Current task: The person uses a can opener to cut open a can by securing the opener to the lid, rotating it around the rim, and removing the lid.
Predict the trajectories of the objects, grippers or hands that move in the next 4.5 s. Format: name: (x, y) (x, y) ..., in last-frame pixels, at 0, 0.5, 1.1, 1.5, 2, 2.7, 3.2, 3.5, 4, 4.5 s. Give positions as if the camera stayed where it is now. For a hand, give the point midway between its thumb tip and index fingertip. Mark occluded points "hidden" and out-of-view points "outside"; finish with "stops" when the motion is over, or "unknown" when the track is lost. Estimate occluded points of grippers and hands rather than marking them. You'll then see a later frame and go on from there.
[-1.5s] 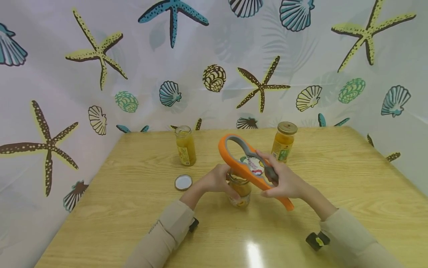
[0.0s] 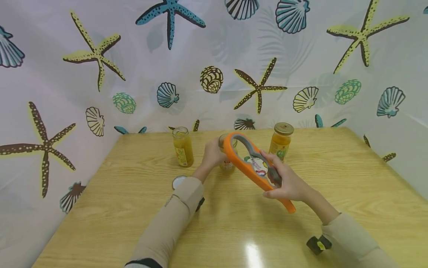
left hand: (230, 149) (228, 146) (229, 145) (230, 146) (224, 145) (237, 162) (249, 161) stops

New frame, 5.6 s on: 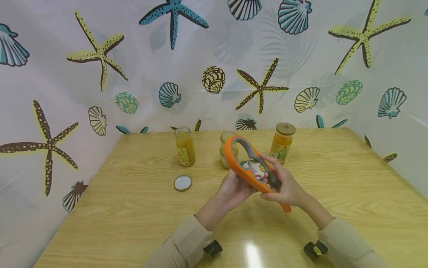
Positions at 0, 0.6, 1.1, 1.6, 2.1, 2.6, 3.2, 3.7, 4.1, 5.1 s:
orange and gray jar opener: (255, 170) (257, 169) (262, 167) (261, 169) (260, 169) (263, 169) stops
white lid with colorful print: (254, 170) (254, 169) (248, 178) (242, 181) (235, 181) (233, 181) stops
left hand: (252, 156) (251, 155) (253, 162) (249, 174) (238, 176) (235, 181) stops
right hand: (259, 174) (262, 173) (266, 172) (266, 173) (265, 173) (268, 173) (269, 173) stops

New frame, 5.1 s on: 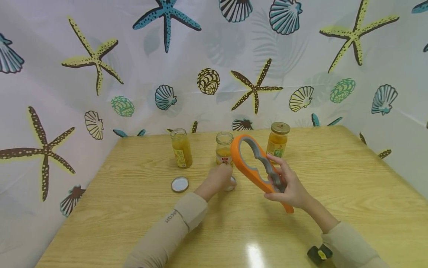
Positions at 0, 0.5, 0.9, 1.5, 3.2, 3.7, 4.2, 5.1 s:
orange and gray jar opener: (259, 170) (257, 170) (258, 169) (259, 170) (261, 170) (265, 171) (267, 171) (273, 171)
tall jar of orange fruit with green label: (277, 143) (277, 143) (277, 143) (277, 143) (275, 145) hidden hidden (241, 173)
gold metal lid: (280, 127) (280, 127) (280, 127) (280, 127) (277, 129) hidden hidden (243, 156)
left hand: (233, 180) (249, 166) (260, 159) (270, 143) (277, 139) unknown

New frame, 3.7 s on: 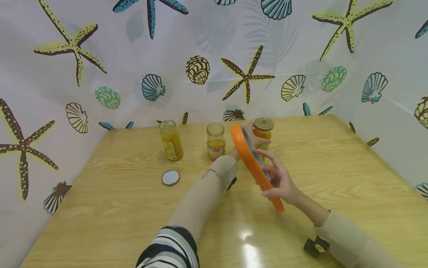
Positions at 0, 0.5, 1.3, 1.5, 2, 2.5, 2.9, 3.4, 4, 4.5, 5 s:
orange and gray jar opener: (255, 164) (257, 164) (264, 164) (262, 165) (258, 166) (255, 165) (246, 165) (233, 166) (227, 167) stops
tall jar of orange fruit with green label: hidden hidden (231, 167) (227, 175) (226, 182) (223, 184) (222, 184) (221, 185) stops
gold metal lid: hidden hidden (233, 149) (230, 158) (229, 166) (224, 167) stops
right hand: (257, 169) (260, 169) (263, 169) (262, 170) (259, 170) (256, 170) (247, 168) (238, 168) (232, 169) (231, 163) (230, 161)

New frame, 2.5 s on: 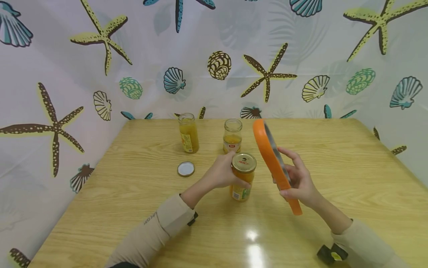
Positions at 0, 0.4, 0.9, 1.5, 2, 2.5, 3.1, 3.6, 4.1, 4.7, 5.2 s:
orange and gray jar opener: (275, 163) (265, 162) (251, 163) (246, 164) (244, 166) stops
right hand: (276, 169) (267, 166) (257, 166) (251, 166) (250, 159) (248, 157) (243, 160) (243, 166) (246, 164) stops

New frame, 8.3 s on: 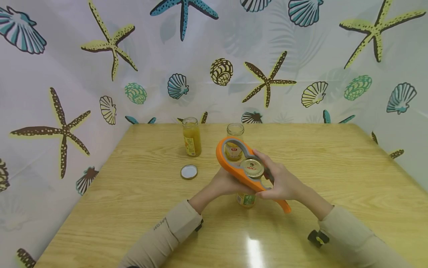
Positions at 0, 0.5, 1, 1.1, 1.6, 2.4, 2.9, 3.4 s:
left hand: (257, 176) (258, 174) (259, 175) (259, 176) (258, 181) (264, 180) (266, 179) (263, 181)

